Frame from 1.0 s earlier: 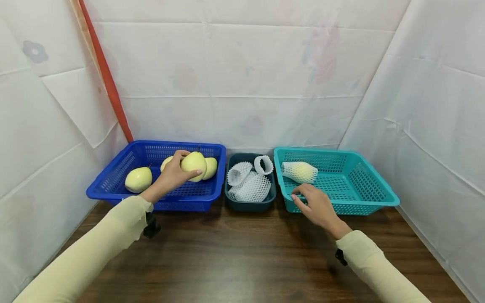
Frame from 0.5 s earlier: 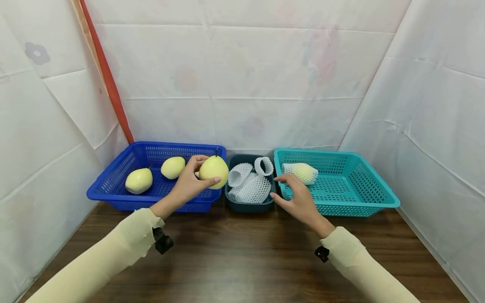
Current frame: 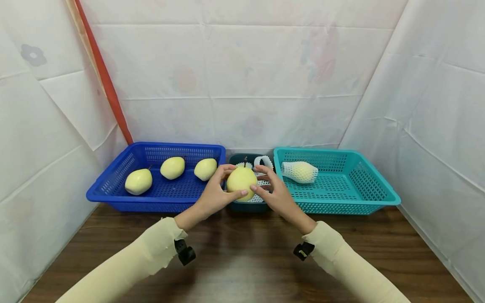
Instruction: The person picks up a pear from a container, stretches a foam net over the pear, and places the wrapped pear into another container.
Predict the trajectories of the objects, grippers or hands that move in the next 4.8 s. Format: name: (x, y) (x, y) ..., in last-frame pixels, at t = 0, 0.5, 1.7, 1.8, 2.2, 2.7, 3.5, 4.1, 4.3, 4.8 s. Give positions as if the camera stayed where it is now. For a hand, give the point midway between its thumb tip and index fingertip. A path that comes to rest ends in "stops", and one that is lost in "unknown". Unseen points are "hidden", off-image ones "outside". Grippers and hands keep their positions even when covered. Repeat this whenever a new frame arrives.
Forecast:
yellow pear: (242, 183) (251, 193) (250, 220) (251, 221) (250, 224) stops
left hand: (235, 180) (244, 190) (245, 220) (246, 222) (244, 226) stops
right hand: (247, 176) (247, 187) (244, 217) (244, 219) (244, 223) (244, 225) (252, 197) (257, 168) (255, 168) (259, 170)

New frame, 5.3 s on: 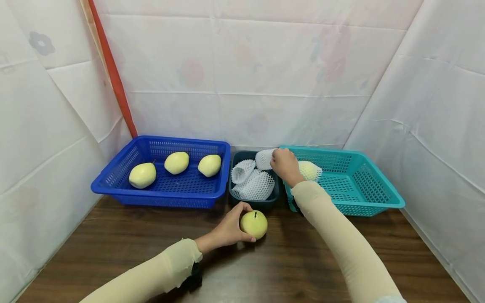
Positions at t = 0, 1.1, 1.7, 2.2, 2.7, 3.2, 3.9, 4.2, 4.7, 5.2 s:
white foam net sleeve: (266, 159) (264, 170) (262, 188) (256, 194) (254, 194) (257, 205) (248, 202) (254, 205) (255, 211) (254, 216)
left hand: (247, 227) (247, 225) (234, 195) (229, 186) (232, 184) (243, 191) (238, 193) (238, 193) (240, 200) (238, 205)
right hand: (271, 159) (277, 169) (278, 189) (271, 197) (279, 183) (260, 192) (258, 192) (256, 196) (258, 204) (258, 208)

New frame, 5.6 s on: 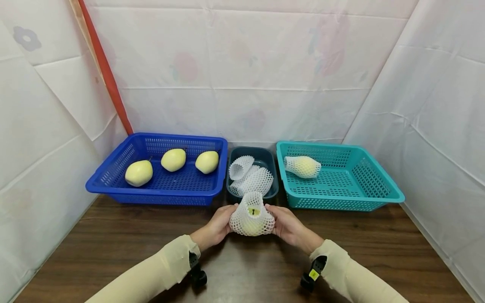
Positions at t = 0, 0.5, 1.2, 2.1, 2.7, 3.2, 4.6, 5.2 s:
yellow pear: (252, 221) (253, 222) (255, 218) (252, 217) (253, 218) (254, 211) (255, 210) (265, 193)
white foam net sleeve: (252, 216) (253, 219) (255, 216) (253, 215) (254, 216) (254, 210) (255, 208) (264, 193)
left hand: (235, 207) (236, 211) (237, 208) (237, 206) (237, 207) (239, 205) (242, 206) (239, 197)
right hand: (256, 208) (256, 212) (258, 211) (253, 212) (255, 210) (255, 204) (247, 209) (256, 192)

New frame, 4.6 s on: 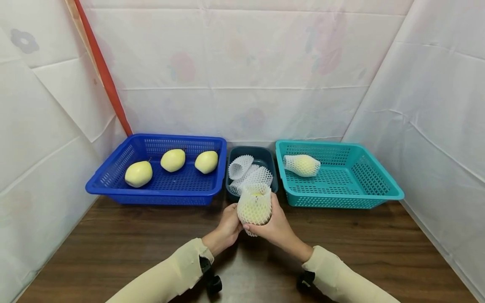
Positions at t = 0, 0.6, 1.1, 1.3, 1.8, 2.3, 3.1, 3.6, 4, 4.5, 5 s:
yellow pear: (255, 209) (264, 193) (287, 167) (297, 163) (303, 168) (303, 177) (304, 183) (310, 181) stops
white foam net sleeve: (255, 207) (263, 192) (286, 165) (295, 161) (300, 166) (300, 176) (301, 183) (308, 180) stops
left hand: (241, 205) (239, 196) (214, 177) (206, 181) (200, 190) stops
right hand: (247, 208) (256, 191) (279, 169) (290, 165) (299, 170) (298, 178) (297, 184) (295, 172) (285, 187) (283, 195) (284, 196)

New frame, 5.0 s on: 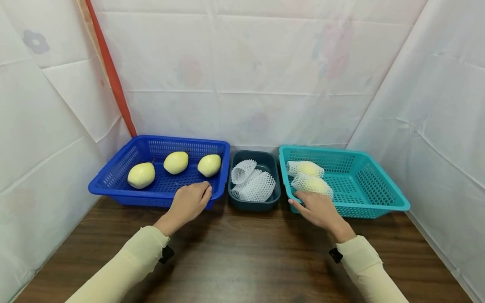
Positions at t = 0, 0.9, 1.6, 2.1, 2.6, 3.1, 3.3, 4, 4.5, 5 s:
yellow pear: (141, 175) (141, 175) (142, 176) (144, 174) (145, 174) (151, 164) (157, 160) (196, 166) (235, 180) (251, 189)
left hand: (202, 192) (149, 157) (135, 166) (138, 172) (138, 173) (146, 162) (153, 158) (193, 164) (230, 178) (247, 187)
right hand: (286, 202) (287, 204) (284, 202) (284, 201) (284, 202) (287, 206) (285, 201) (271, 184) (247, 180) (247, 183)

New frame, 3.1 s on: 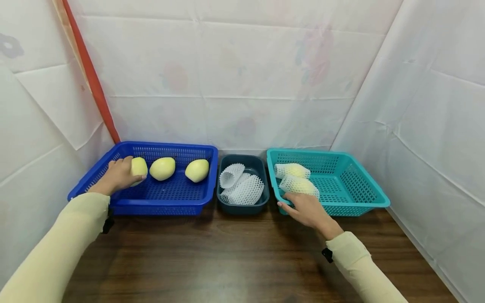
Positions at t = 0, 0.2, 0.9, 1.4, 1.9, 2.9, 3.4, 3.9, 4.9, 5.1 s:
yellow pear: (136, 170) (143, 165) (184, 170) (225, 183) (240, 191) (242, 221) (241, 225) stops
left hand: (131, 168) (139, 164) (180, 168) (220, 181) (237, 189) (238, 223) (236, 229) stops
right hand: (276, 207) (274, 203) (260, 186) (236, 183) (236, 186) (237, 219) (235, 225) (233, 226) (222, 171) (221, 169)

